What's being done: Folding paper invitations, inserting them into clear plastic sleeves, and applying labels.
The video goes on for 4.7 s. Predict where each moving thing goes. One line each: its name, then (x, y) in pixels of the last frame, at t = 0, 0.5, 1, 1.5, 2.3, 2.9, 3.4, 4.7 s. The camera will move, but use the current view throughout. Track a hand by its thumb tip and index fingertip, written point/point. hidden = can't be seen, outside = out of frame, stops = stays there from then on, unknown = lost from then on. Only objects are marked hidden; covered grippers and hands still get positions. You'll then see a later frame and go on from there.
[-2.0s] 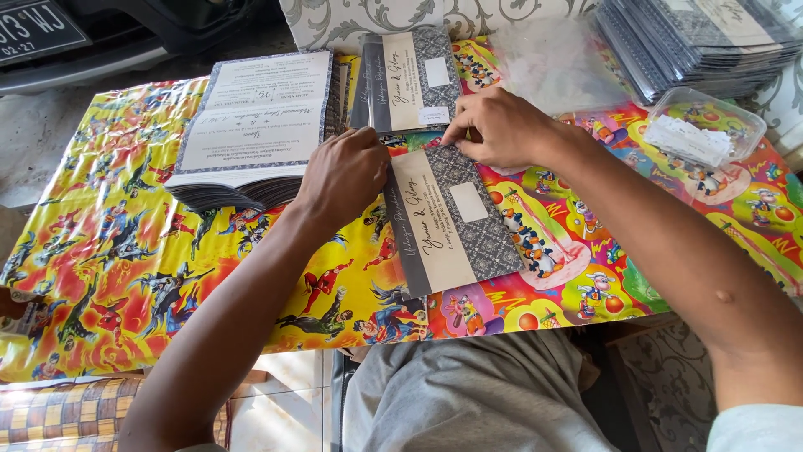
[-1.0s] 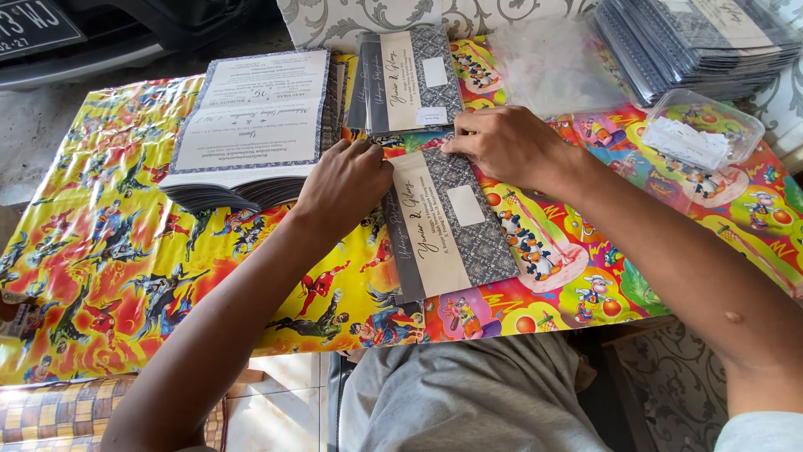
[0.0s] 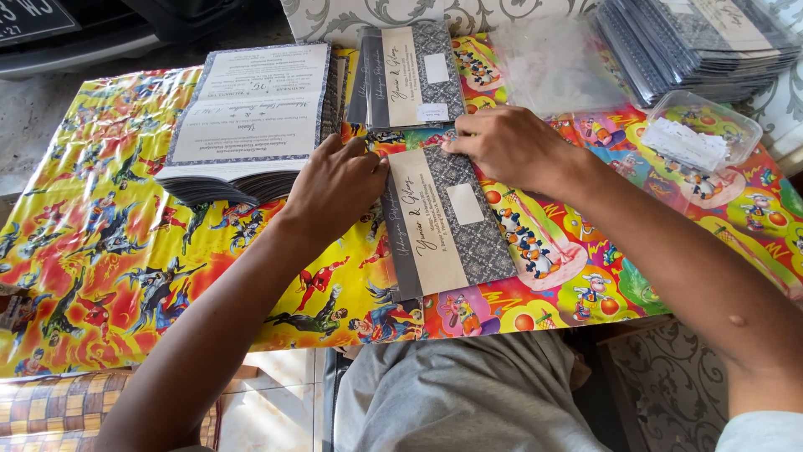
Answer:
small white name label: hidden hidden hidden hidden hidden (696, 120) (570, 61) (433, 135)
left hand: (374, 179)/(380, 171) (397, 151)/(391, 152) (385, 137)/(382, 135) (387, 138)/(384, 142) (408, 158)/(402, 140) (424, 170)/(406, 151) (407, 157)/(405, 141) (419, 169)/(416, 139)
right hand: (461, 143)/(457, 153) (465, 136)/(453, 143) (545, 96)/(544, 83) (672, 147)/(682, 134) (682, 124)/(694, 119) (697, 101)/(710, 97) (575, 52)/(579, 48) (440, 118)/(439, 115)

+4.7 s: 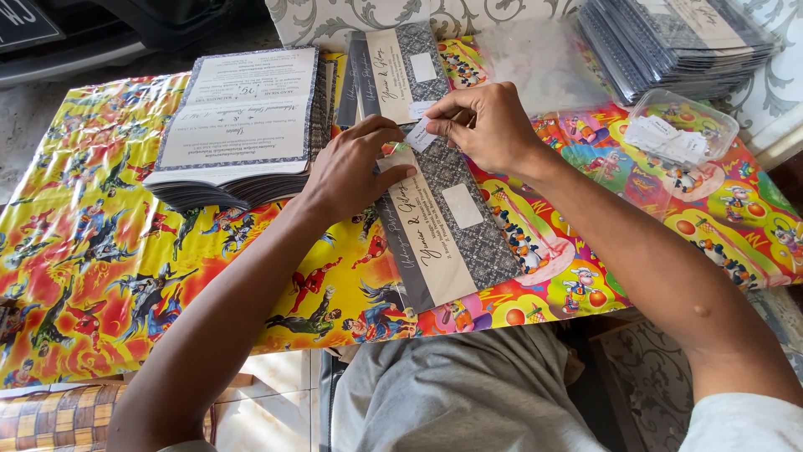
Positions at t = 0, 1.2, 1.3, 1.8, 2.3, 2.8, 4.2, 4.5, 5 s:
folded grey invitation in clear sleeve: (447, 223) (448, 222) (448, 221) (434, 198) (426, 146) (459, 207) (438, 223) stops
small white name label: (422, 136) (425, 155) (425, 156) (410, 123) (460, 186) (502, 259) (459, 275) stops
left hand: (409, 169)/(404, 140) (401, 151)/(407, 132) (399, 151)/(407, 134) (354, 108)/(383, 94) (382, 45)/(406, 40) (402, 120)/(416, 121) (381, 165)/(392, 144) (381, 169)/(389, 156) (379, 161)/(382, 157)
right hand: (427, 118)/(427, 116) (435, 127)/(429, 98) (437, 132)/(428, 98) (443, 104)/(441, 60) (454, 96)/(455, 52) (450, 113)/(442, 93) (441, 148)/(433, 136) stops

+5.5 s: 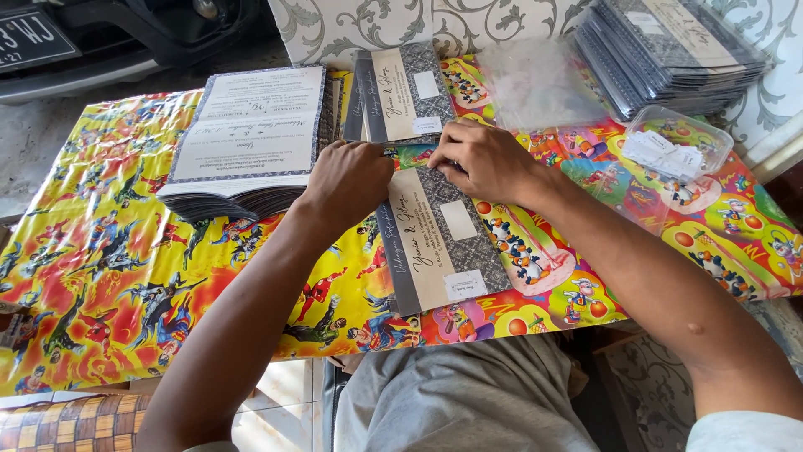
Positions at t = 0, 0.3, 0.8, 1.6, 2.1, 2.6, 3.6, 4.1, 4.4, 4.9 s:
left hand: (382, 175)/(377, 179) (379, 174)/(380, 178) (376, 178)/(381, 178) (377, 174)/(387, 170) (374, 174)/(382, 177) (374, 176)/(383, 176) (376, 183)/(384, 179) (376, 186)/(385, 183) (367, 195)/(383, 190) (350, 194)/(391, 188)
right hand: (442, 167)/(438, 166) (439, 165)/(438, 165) (441, 163)/(442, 163) (444, 156)/(443, 155) (445, 157)/(443, 156) (448, 156)/(447, 159) (449, 154)/(451, 160) (458, 156)/(453, 165) (477, 166)/(461, 177) (408, 155)/(426, 140)

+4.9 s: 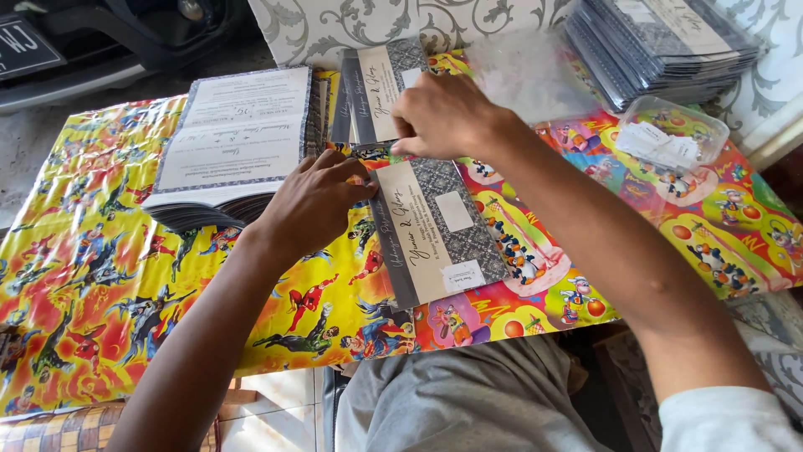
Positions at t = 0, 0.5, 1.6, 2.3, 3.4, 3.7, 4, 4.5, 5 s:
folded grey invitation in clear sleeve: (438, 229) (436, 229) (437, 229) (435, 225) (436, 227) (437, 228) (437, 228) (448, 236) (425, 208)
small white name label: (463, 275) (459, 275) (460, 276) (462, 273) (461, 275) (461, 276) (461, 277) (481, 285) (466, 264)
left hand: (341, 197)/(383, 188) (345, 192)/(377, 190) (348, 196)/(376, 189) (351, 197)/(379, 184) (346, 201)/(377, 185) (343, 201)/(378, 186) (356, 203)/(378, 186) (368, 190)/(373, 177) (356, 141)/(355, 141)
right hand: (399, 154)/(417, 138) (379, 172)/(398, 158) (416, 166)/(446, 144) (444, 152)/(472, 131) (413, 176)/(450, 146) (430, 170)/(479, 139) (448, 165)/(504, 124) (445, 177)/(496, 179) (437, 180)/(474, 185)

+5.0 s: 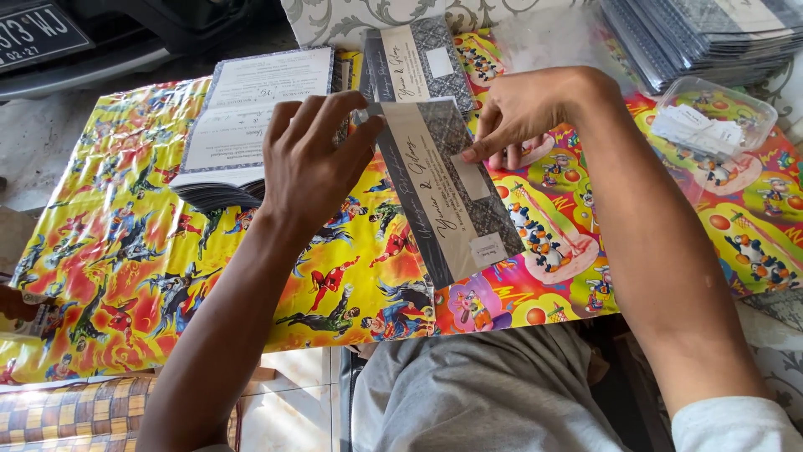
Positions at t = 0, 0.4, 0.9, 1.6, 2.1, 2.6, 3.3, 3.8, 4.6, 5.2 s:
folded grey invitation in clear sleeve: (447, 191) (393, 119) (398, 84) (422, 56) (421, 65) stops
small white name label: (488, 249) (424, 205) (425, 153) (438, 88) (441, 101) (439, 99) (430, 104) stops
left hand: (377, 122)/(377, 121) (318, 90)/(299, 38) (370, 119)/(368, 98) (387, 130)/(335, 62) (407, 146)/(355, 77) (412, 156)/(367, 86) (407, 145)/(360, 83) (409, 146)/(369, 84) (325, 198)/(293, 121) (309, 173)/(309, 148)
right hand: (459, 163)/(497, 169) (458, 128)/(466, 122) (459, 108)/(453, 95) (464, 55)/(472, 14) (460, 66)/(470, 32) (427, 113)/(466, 52) (419, 133)/(461, 77) (427, 126)/(454, 75) (426, 107)/(450, 39) (426, 102)/(450, 48)

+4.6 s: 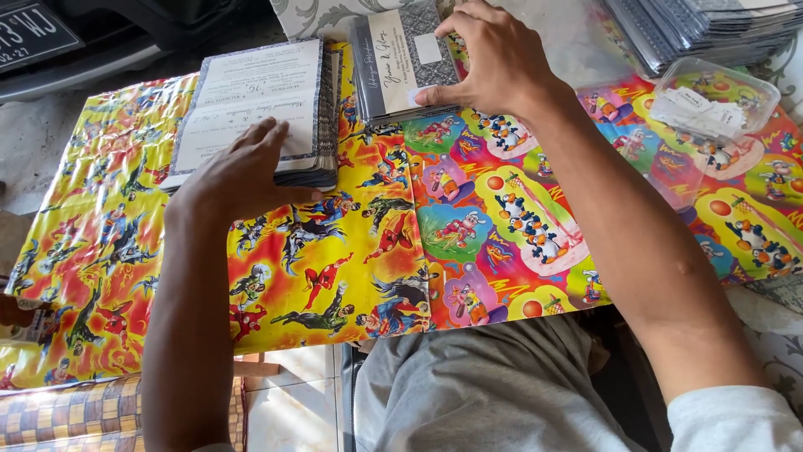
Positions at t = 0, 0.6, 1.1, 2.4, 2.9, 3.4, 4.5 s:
open white invitation sheet with patterned border: (248, 108) (255, 116) (278, 49) (409, 126) (420, 126) (394, 70) (399, 84)
left hand: (317, 197)/(282, 119) (299, 172)/(299, 147) (287, 83)/(286, 89) (331, 104)/(310, 78) (328, 115)/(324, 111) (323, 115)/(295, 91) (327, 111)/(313, 79)
right hand: (417, 100)/(440, 28) (417, 95)/(440, 38) (343, 176)/(324, 92) outside/(424, 13) outside (476, 1)/(501, 0) (483, 82)/(469, 50)

